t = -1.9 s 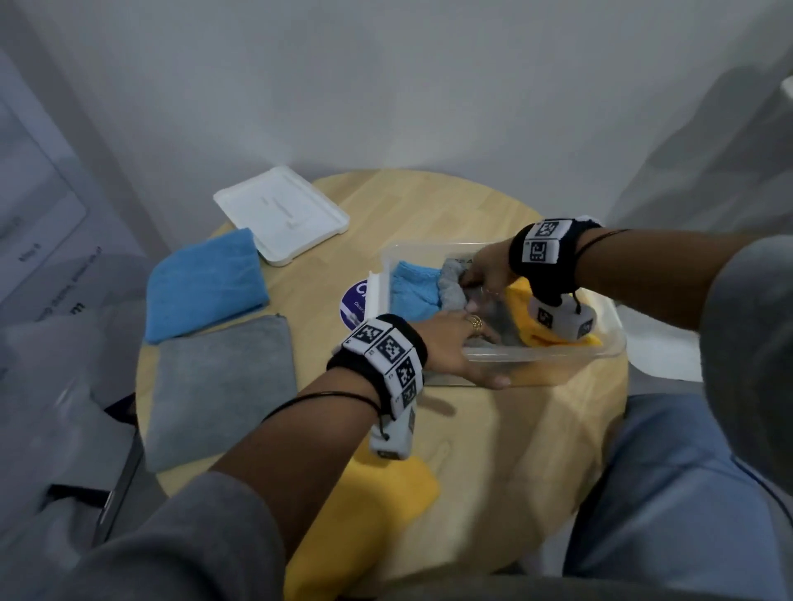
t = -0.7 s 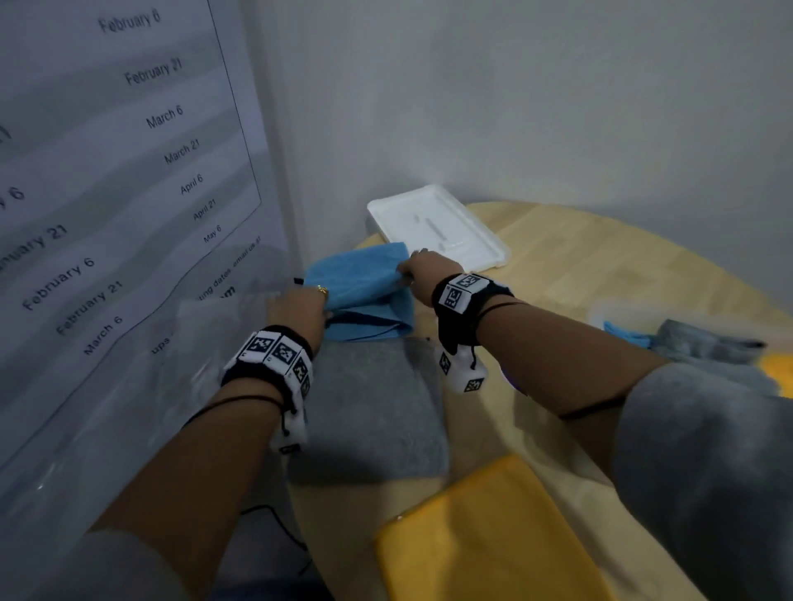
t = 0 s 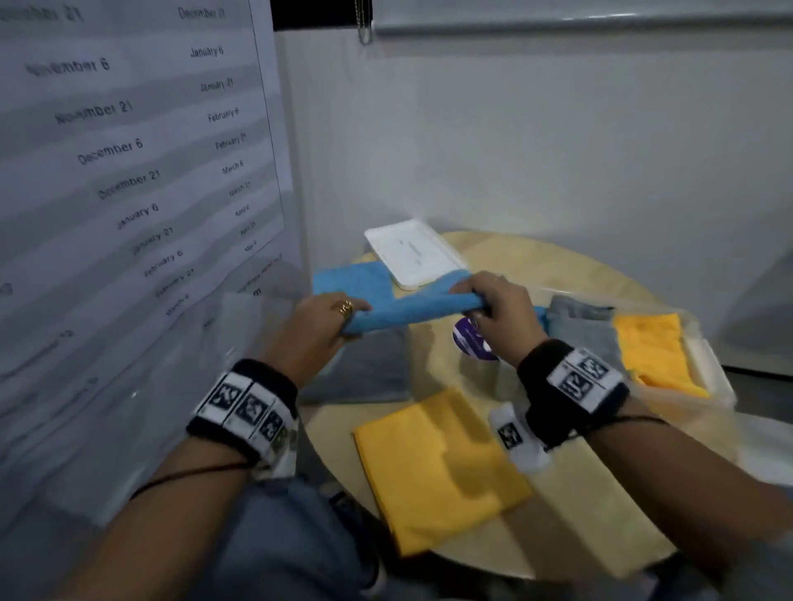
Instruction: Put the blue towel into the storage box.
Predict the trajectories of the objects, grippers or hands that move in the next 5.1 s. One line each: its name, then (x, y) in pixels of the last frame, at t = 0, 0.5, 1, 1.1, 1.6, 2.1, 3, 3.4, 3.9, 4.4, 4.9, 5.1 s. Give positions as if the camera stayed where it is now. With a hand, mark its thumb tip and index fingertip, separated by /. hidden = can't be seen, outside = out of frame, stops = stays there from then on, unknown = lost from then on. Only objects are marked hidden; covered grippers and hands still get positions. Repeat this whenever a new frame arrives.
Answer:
blue towel: (411, 306) (460, 463) (443, 438) (446, 440) (438, 450) (421, 458) (553, 301) (545, 321) (536, 329) stops
left hand: (352, 339)/(363, 314) (402, 490)/(391, 491) (393, 427)/(380, 425) (393, 424)/(380, 418) (391, 448)/(370, 408) (393, 459)/(374, 425) (553, 314)/(543, 265) (568, 335)/(545, 327) (561, 394)/(529, 371) (560, 391)/(532, 368) (601, 397)/(551, 390) (589, 394)/(551, 378)
right hand: (469, 310)/(453, 299) (518, 475)/(521, 476) (488, 413)/(493, 401) (493, 419)/(502, 385) (484, 428)/(481, 403) (436, 469)/(436, 436) (567, 293)/(584, 232) (545, 323)/(545, 281) (538, 353)/(524, 313) (543, 356)/(520, 322) (552, 336)/(541, 311) (542, 323)/(538, 316)

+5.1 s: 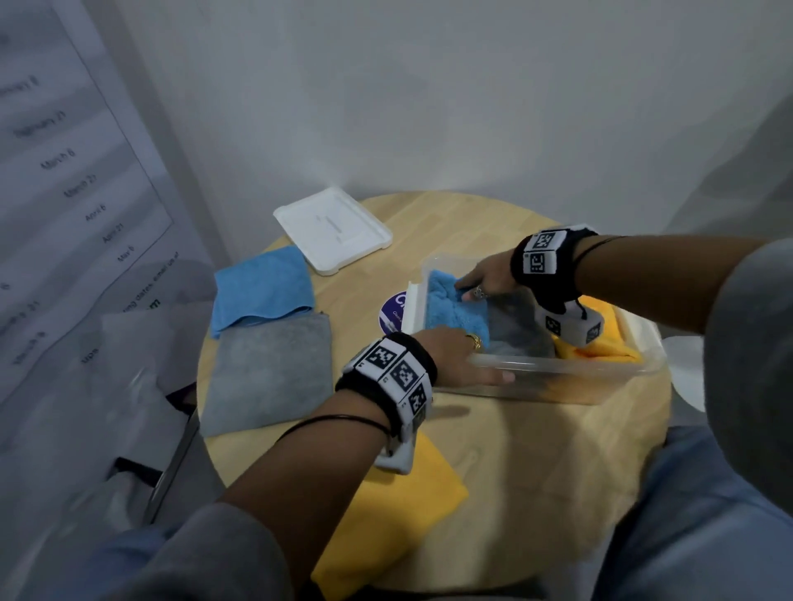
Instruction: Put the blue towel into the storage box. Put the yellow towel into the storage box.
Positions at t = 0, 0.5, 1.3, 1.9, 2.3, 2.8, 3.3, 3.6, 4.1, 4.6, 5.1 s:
yellow towel: (388, 511) (366, 475) (401, 471) (407, 449) (403, 460) (437, 387) (594, 292) (588, 300) (589, 314) stops
left hand: (510, 378)/(475, 359) (394, 513)/(373, 519) (355, 526)/(325, 520) (343, 443)/(322, 426) (371, 459)/(324, 441) (405, 343)/(348, 290) (583, 322)/(590, 290) (599, 348)/(578, 306) (646, 376)/(584, 358) (609, 398)/(583, 357) (655, 413)/(609, 372)
right hand: (462, 298)/(461, 287) (435, 493)/(421, 462) (445, 451)/(455, 473) (445, 413)/(464, 425) (429, 440)/(409, 416) (443, 362)/(432, 350) (604, 276)/(619, 283) (585, 296)/(610, 284) (593, 332)/(583, 290) (606, 319)/(581, 300) (599, 323)/(565, 286)

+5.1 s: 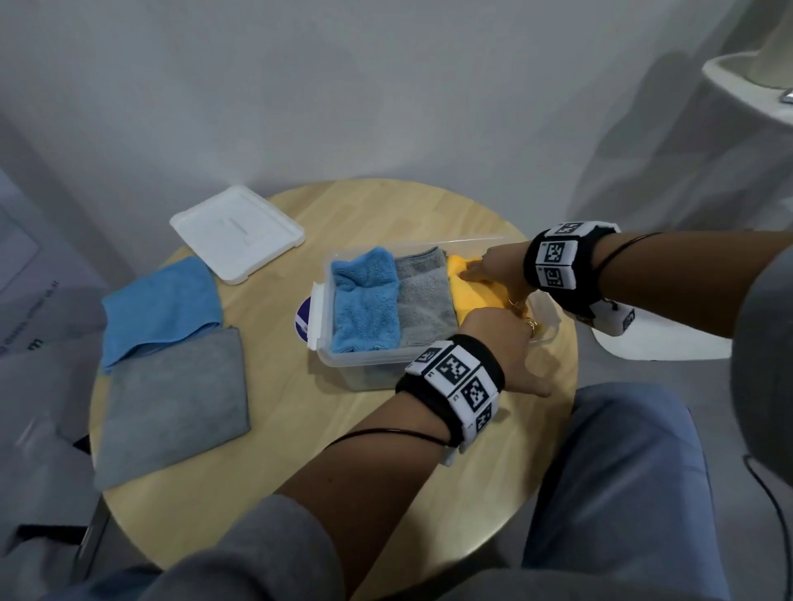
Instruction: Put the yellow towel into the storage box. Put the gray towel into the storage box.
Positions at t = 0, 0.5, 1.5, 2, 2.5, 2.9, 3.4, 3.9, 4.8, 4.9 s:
gray towel: (174, 403) (174, 403) (241, 445) (272, 430) (275, 432) (265, 442) (379, 270) (431, 280) (418, 297) (417, 299)
left hand: (550, 382)/(510, 348) (394, 377)/(405, 325) (209, 491)/(163, 515) (203, 437)/(206, 440) (240, 430)/(204, 441) (228, 429)/(221, 405) (369, 321)/(310, 253) (416, 319)/(425, 292) (459, 392)/(437, 353) (461, 389)/(436, 356)
right hand: (503, 299)/(471, 267) (469, 254)/(444, 234) (302, 432)/(306, 431) (318, 387)/(323, 394) (322, 388)/(321, 373) (265, 429)/(264, 369) (374, 234)/(368, 237) (425, 276)/(446, 282) (439, 306)/(421, 285) (438, 304)/(425, 286)

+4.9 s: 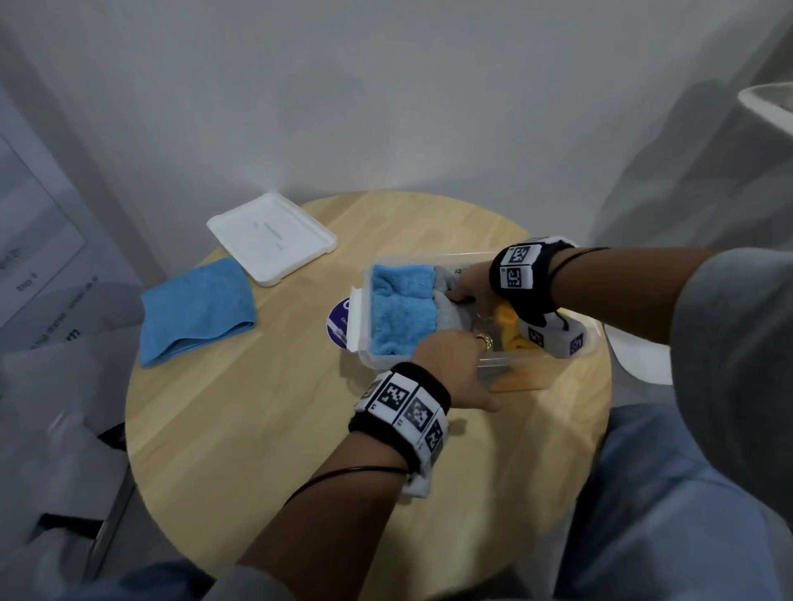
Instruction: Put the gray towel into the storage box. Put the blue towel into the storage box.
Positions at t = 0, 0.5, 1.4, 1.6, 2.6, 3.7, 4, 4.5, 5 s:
blue towel: (197, 310) (197, 310) (197, 310) (195, 305) (297, 417) (299, 428) (295, 421) (323, 439) (348, 437)
left hand: (501, 398)/(475, 364) (530, 399)/(494, 359) (203, 337)/(218, 315) (176, 362)/(183, 331) (229, 446)/(224, 418) (275, 469)/(247, 428) (324, 506)/(308, 464) (272, 506)/(256, 520) (278, 425)/(274, 425)
right hand: (473, 313)/(458, 296) (480, 266)/(458, 253) (257, 290)/(250, 293) (234, 334)/(232, 328) (268, 468)/(293, 465) (329, 415)/(325, 371) (377, 456)/(339, 430) (360, 458)/(374, 465) (380, 406)/(387, 416)

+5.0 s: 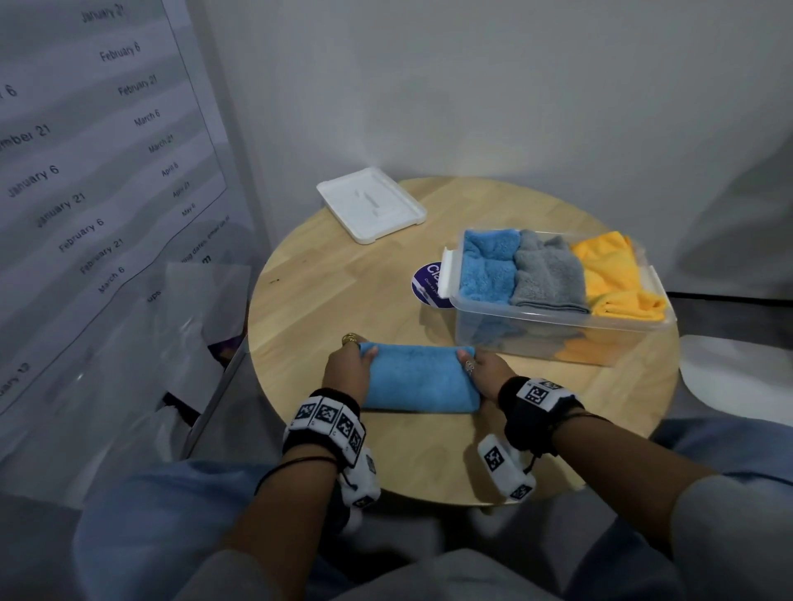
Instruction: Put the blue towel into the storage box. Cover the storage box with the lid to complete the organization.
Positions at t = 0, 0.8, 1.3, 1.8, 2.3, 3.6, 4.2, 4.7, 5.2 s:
blue towel: (418, 378) (412, 376) (451, 283) (501, 253) (496, 255) (498, 268) (499, 278) (502, 264) (502, 264)
left hand: (372, 346)/(367, 348) (387, 367)/(370, 357) (427, 262)/(393, 242) (503, 277)/(489, 248) (538, 325)/(521, 282) (511, 303)/(512, 241) (474, 314)/(529, 242) (378, 232)/(380, 188) (346, 241)/(356, 231)
right hand: (456, 349)/(458, 362) (444, 355)/(447, 326) (456, 246)/(444, 248) (494, 244)/(514, 249) (502, 271)/(490, 230) (556, 315)/(536, 240) (552, 315)/(529, 249) (432, 177)/(427, 180) (389, 237)/(392, 229)

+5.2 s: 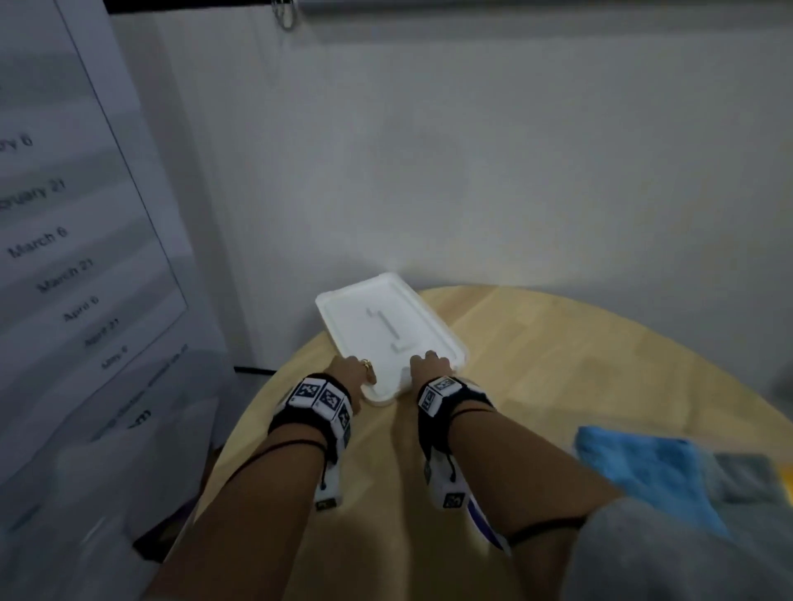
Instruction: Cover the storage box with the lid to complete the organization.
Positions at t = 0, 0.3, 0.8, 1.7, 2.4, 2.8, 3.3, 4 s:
white plastic lid: (390, 333) (368, 377) (351, 422) (730, 517) (712, 523) (702, 521) (722, 538) (617, 529)
clear plastic storage box: (706, 502) (706, 502) (706, 502) (706, 502) (706, 502) (706, 502) (706, 502) (565, 561)
left hand: (353, 397)/(367, 375) (325, 427)/(341, 406) (344, 413)/(350, 351) (656, 474)/(547, 428) (643, 513)/(551, 440) outside outside outside
right hand: (417, 393)/(420, 375) (399, 444)/(392, 419) (433, 454)/(439, 434) outside outside outside outside outside

